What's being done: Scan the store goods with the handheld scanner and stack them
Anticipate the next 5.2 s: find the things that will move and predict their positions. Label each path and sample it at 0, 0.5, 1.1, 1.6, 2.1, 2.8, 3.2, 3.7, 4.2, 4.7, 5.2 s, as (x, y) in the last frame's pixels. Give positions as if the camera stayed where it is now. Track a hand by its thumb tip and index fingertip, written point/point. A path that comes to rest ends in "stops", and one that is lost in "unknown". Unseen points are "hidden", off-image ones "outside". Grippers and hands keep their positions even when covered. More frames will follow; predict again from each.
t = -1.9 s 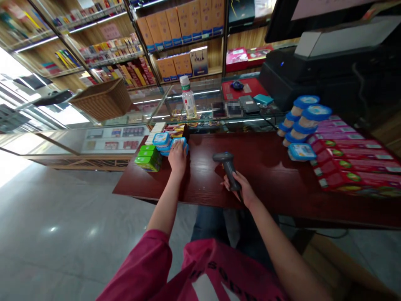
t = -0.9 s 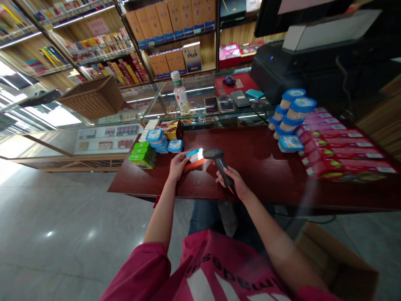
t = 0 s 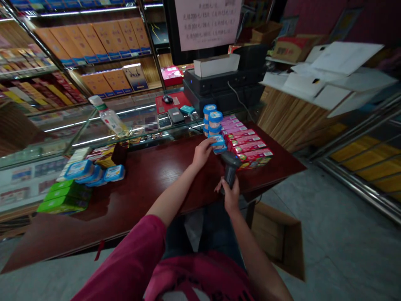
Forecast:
handheld barcode scanner: (230, 169) (228, 169) (163, 176) (167, 174) (163, 178) (163, 178) (174, 174) (225, 169) (233, 170) (185, 171) (159, 183)
small blue-lidded tub: (114, 174) (114, 174) (110, 175) (128, 169) (131, 168) (144, 172) (144, 172) (200, 142) (222, 134) (219, 137) (219, 137)
left hand: (213, 146)/(217, 142) (215, 150)/(219, 140) (128, 175)/(122, 166) (125, 179)/(133, 171) (129, 177)/(134, 170) (136, 178)/(140, 170) (138, 179)/(141, 170) (197, 147)/(199, 138) (225, 143)/(228, 137) (142, 164)/(141, 150) (90, 172)/(90, 169)
right hand: (221, 179)/(227, 176) (220, 178)/(224, 174) (165, 181)/(165, 181) (166, 181)/(169, 179) (162, 188)/(164, 184) (163, 184)/(163, 182) (173, 180)/(176, 180) (219, 177)/(222, 176) (225, 176)/(228, 172) (182, 181)/(185, 176) (157, 193)/(159, 188)

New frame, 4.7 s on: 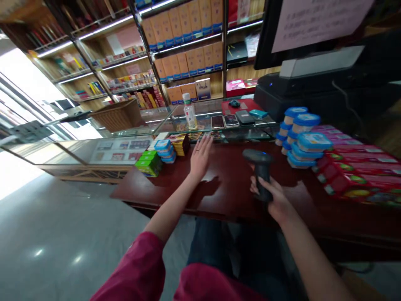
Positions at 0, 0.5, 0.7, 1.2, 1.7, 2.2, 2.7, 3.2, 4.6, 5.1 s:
handheld barcode scanner: (261, 169) (225, 173) (226, 173) (226, 174) (244, 172) (372, 207) (339, 198) (231, 179) (242, 176) (333, 194)
small blue-lidded tub: (163, 145) (164, 145) (180, 151) (198, 165) (202, 166) (294, 180) (308, 176) (311, 179) stops
small blue-lidded tub: (166, 153) (166, 153) (166, 153) (166, 153) (166, 153) (166, 153) (166, 153) (171, 152) (207, 166) (290, 164)
left hand: (211, 151)/(214, 138) (169, 148)/(170, 146) (178, 155)/(181, 148) (195, 167)/(195, 161) (200, 170)/(200, 163) (285, 186)/(299, 181) (284, 184)/(302, 167) (177, 161)/(170, 145) (203, 168)/(203, 163) (282, 169)/(292, 163)
right hand: (257, 178)/(258, 175) (222, 182)/(223, 179) (222, 181)/(223, 177) (221, 183)/(222, 179) (239, 181)/(243, 180) (342, 211)/(355, 209) (320, 205)/(329, 203) (226, 185)/(227, 180) (236, 182)/(238, 181) (320, 197)/(320, 198)

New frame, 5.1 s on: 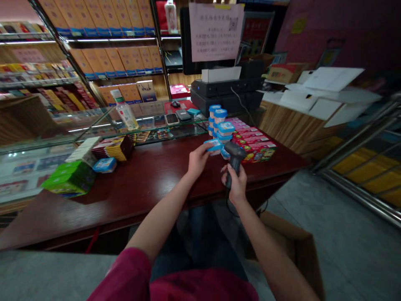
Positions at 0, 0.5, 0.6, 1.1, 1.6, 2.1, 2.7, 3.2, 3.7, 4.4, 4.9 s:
handheld barcode scanner: (234, 160) (237, 162) (225, 161) (168, 166) (162, 170) (162, 169) (226, 158) (247, 164) (171, 168) (155, 173) (151, 176)
small blue-lidded tub: (214, 147) (228, 144) (232, 146) stops
small blue-lidded tub: (105, 166) (105, 166) (105, 166) (106, 166) (133, 168) (134, 168) (196, 143) (233, 136) stops
green box: hidden hidden hidden hidden hidden hidden hidden hidden hidden (53, 187) (106, 180)
left hand: (210, 151)/(214, 145) (221, 156)/(226, 142) (201, 157)/(204, 140) (112, 170)/(111, 161) (129, 171)/(132, 164) (130, 171)/(132, 165) (193, 149)/(196, 141) (231, 144)/(238, 135) (129, 162)/(116, 143) (76, 186)/(52, 180) (112, 178)/(101, 172)
right hand: (228, 163)/(230, 165) (231, 167)/(233, 165) (217, 166)/(220, 164) (166, 171)/(165, 168) (159, 176)/(160, 175) (160, 175)/(162, 174) (215, 166)/(223, 164) (233, 170)/(240, 170) (167, 176)/(171, 173) (151, 181)/(156, 180) (151, 187)/(152, 184)

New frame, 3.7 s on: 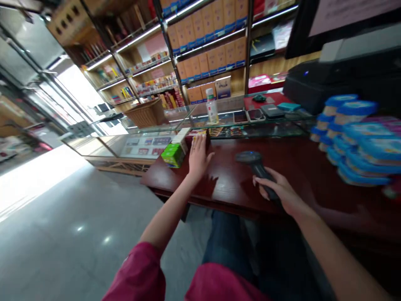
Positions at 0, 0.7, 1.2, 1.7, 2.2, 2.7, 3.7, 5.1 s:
handheld barcode scanner: (258, 169) (238, 169) (234, 171) (238, 171) (310, 160) (322, 158) (330, 162) (240, 170)
green box: hidden (169, 157) (200, 162) (205, 162) (252, 154) (300, 132) (302, 130) (302, 127)
green box: (172, 156) (172, 156) (172, 156) (172, 156) (172, 156) (172, 156) (172, 156) (210, 157)
left hand: (211, 152)/(206, 134) (175, 160)/(166, 153) (198, 161)/(191, 155) (208, 163)/(199, 154) (244, 157)/(254, 141) (293, 132)/(306, 123) (295, 131)/(301, 117) (213, 158)/(209, 155)
right hand: (252, 177)/(254, 175) (234, 175)/(237, 177) (233, 181)/(232, 178) (235, 178)/(235, 175) (300, 167)/(306, 164) (312, 163)/(316, 161) (318, 162)/(322, 166) (237, 177)/(238, 174)

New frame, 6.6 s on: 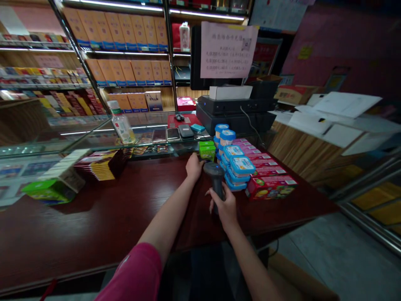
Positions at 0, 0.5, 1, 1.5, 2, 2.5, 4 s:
handheld barcode scanner: (216, 180) (217, 179) (206, 186) (152, 200) (141, 212) (139, 214) (220, 183)
green box: (49, 191) (49, 191) (49, 191) (45, 192) (55, 193) (112, 190) (206, 157)
left hand: (204, 161)/(200, 157) (205, 159)/(197, 157) (176, 183)/(176, 173) (69, 193)/(17, 194) (64, 188)/(48, 193) (114, 189)/(106, 187) (205, 165)/(198, 158)
right hand: (209, 188)/(213, 185) (209, 188)/(214, 186) (201, 195)/(205, 192) (147, 214)/(149, 206) (136, 226)/(137, 220) (132, 234)/(137, 217) (213, 189)/(214, 185)

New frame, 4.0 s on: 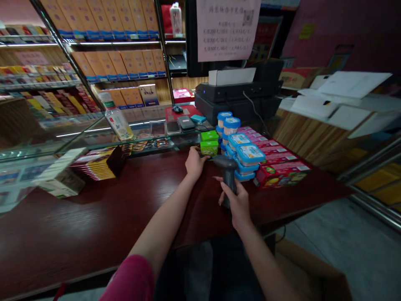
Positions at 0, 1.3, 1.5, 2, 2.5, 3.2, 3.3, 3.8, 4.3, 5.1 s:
handheld barcode scanner: (227, 174) (136, 195) (139, 193) (130, 198) (131, 201) (198, 178) (210, 176) (234, 173) (230, 173) (121, 189)
white box: (58, 183) (48, 187) (51, 186) (59, 187) (88, 188) (117, 195) (134, 194) (212, 160) (215, 149) (170, 166)
left hand: (208, 157)/(201, 150) (83, 185)/(34, 186) (74, 185)/(51, 186) (76, 183)/(77, 186) (105, 185)/(99, 185) (127, 197)/(122, 186) (144, 196)/(138, 185) (212, 164)/(202, 160) (216, 157)/(206, 152) (57, 182)/(22, 186)
right hand: (221, 180)/(221, 177) (131, 201)/(131, 202) (137, 200)/(134, 202) (128, 215)/(128, 205) (124, 220)/(131, 206) (191, 191)/(194, 181) (203, 192)/(207, 178) (225, 183)/(226, 176) (222, 184)/(224, 176) (116, 197)/(123, 197)

